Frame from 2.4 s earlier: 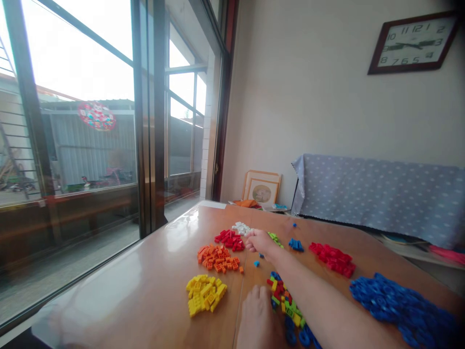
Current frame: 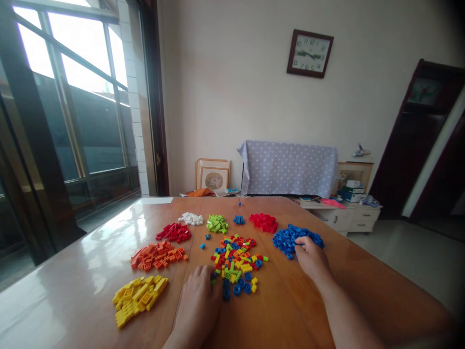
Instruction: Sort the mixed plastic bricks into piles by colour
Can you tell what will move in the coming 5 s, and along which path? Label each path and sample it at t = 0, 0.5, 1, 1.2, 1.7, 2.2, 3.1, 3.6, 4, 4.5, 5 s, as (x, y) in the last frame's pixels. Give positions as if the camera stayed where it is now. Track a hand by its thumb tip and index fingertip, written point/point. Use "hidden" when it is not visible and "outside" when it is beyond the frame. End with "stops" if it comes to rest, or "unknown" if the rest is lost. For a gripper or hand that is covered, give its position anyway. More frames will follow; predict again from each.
lime green brick: (265, 259) (265, 259) (265, 259) (259, 254) (245, 241) (232, 231) hidden hidden hidden hidden hidden
right hand: (297, 247)/(295, 244) (296, 249)/(293, 248) (268, 260)/(264, 258) (268, 261)/(267, 263) (263, 253)/(262, 253) (231, 235)/(233, 235) (237, 247)/(237, 246) (231, 243)/(232, 243) (230, 239)/(235, 241) (232, 223)/(230, 225) (238, 239)/(238, 239)

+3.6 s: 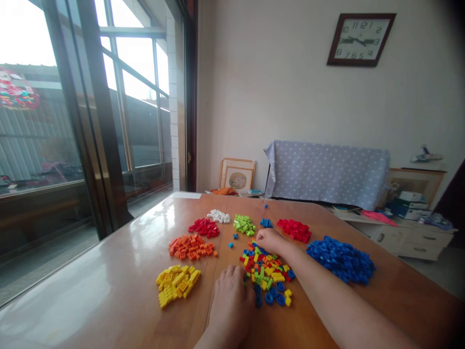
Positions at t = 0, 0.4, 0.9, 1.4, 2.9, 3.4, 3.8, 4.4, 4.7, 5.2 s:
round blue brick: (291, 275) (291, 275) (291, 275) (291, 275) hidden (292, 274) (299, 277) (332, 273) (337, 272) (333, 274)
right hand: (260, 245)/(260, 246) (258, 241)/(264, 243) (260, 225)/(258, 226) (267, 242)/(267, 242) (266, 257)/(255, 255) (300, 275)/(287, 268) (304, 280)/(305, 279) (340, 279)/(335, 274) (343, 278)/(337, 273) (338, 274)/(332, 271)

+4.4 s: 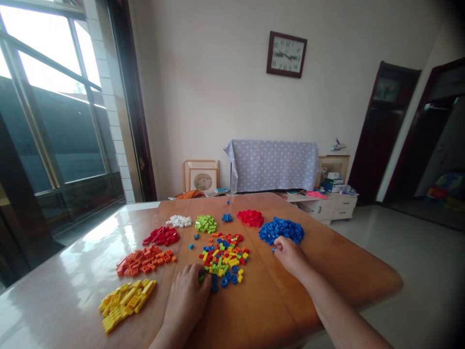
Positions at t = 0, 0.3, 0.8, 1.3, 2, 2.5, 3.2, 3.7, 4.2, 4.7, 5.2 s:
yellow brick: hidden hidden hidden (246, 256) (249, 257) (202, 266) (157, 297) (156, 297) hidden hidden hidden
left hand: (208, 274)/(207, 272) (208, 275)/(206, 272) (208, 275)/(207, 272) (208, 276)/(207, 271) (206, 279)/(206, 274) (198, 279)/(202, 272) (92, 324)/(95, 304) (128, 281)/(137, 288) (157, 289)/(155, 285) (173, 278)/(171, 276) (178, 285)/(175, 269)
right hand: (280, 250)/(277, 248) (282, 249)/(279, 247) (279, 247)/(276, 246) (268, 252)/(265, 252) (252, 259)/(251, 260) (207, 268)/(204, 267) (177, 288)/(171, 291) (163, 303)/(163, 298) (170, 293)/(169, 297) (179, 286)/(178, 289) (198, 277)/(195, 278)

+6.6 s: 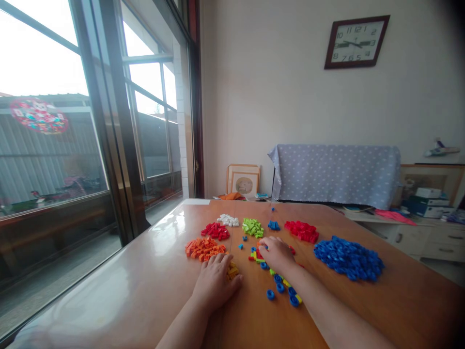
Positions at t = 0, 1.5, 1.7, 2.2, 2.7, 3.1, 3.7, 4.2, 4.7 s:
left hand: (240, 277)/(235, 257) (239, 275)/(234, 258) (239, 275)/(234, 256) (240, 272)/(236, 255) (259, 277)/(258, 261) (327, 311)/(288, 262) (311, 278)/(287, 253) (303, 271)/(285, 252) (266, 248)/(266, 245)
right hand: (261, 247)/(260, 247) (288, 235)/(282, 236) (292, 245)/(287, 242) (303, 244)/(301, 249) (301, 248)/(305, 255) (297, 255)/(302, 262) (296, 262)/(300, 264) (296, 261)/(298, 263) (303, 262)/(303, 263)

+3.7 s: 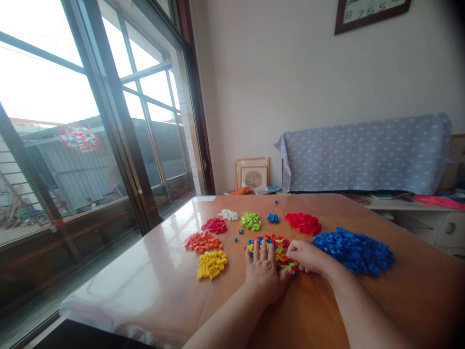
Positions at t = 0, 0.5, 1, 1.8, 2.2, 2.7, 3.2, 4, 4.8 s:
small yellow brick: hidden hidden hidden hidden hidden (259, 255) (259, 246) (208, 257) hidden
left hand: (293, 270)/(275, 246) (286, 264)/(273, 245) (253, 241)/(255, 238) (261, 258)/(266, 258) (259, 260)/(266, 260) (262, 257)/(266, 252) (258, 250)/(260, 247) (209, 256)/(215, 251) (269, 267)/(274, 268)
right hand: (286, 255)/(291, 257) (286, 254)/(288, 256) (292, 255)/(293, 256) (284, 257)/(283, 258) (282, 258)/(283, 259) (273, 249)/(273, 252) (266, 248)/(264, 249) (271, 246)/(273, 251) (278, 258)/(280, 261)

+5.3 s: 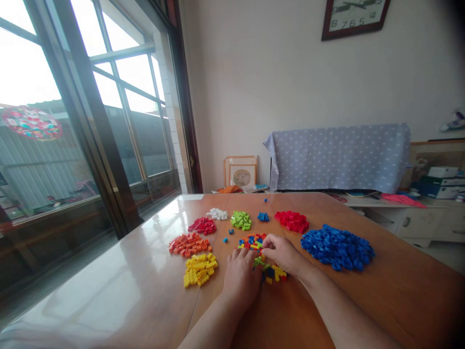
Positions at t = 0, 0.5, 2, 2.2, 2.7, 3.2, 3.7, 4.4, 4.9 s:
yellow brick: (262, 252) (253, 249) hidden hidden hidden hidden hidden hidden hidden
round blue brick: hidden hidden hidden hidden (265, 261) (323, 250) (320, 253) hidden hidden
round blue brick: hidden hidden hidden hidden hidden (256, 282) (256, 282) (257, 281) (302, 247)
left hand: (261, 267)/(263, 260) (242, 260)/(245, 257) (242, 266)/(250, 260) (243, 267)/(250, 266) (250, 271)/(252, 275) (248, 264)/(248, 269) (246, 266)/(247, 272) (242, 275)/(248, 274) (243, 269)/(246, 272)
right hand: (264, 252)/(265, 251) (257, 250)/(259, 252) (268, 258)/(266, 257) (265, 262)/(263, 264) (268, 271)/(269, 269) (322, 249)/(324, 249) (319, 254)/(317, 248) (265, 281)/(266, 277) (301, 251)/(299, 246)

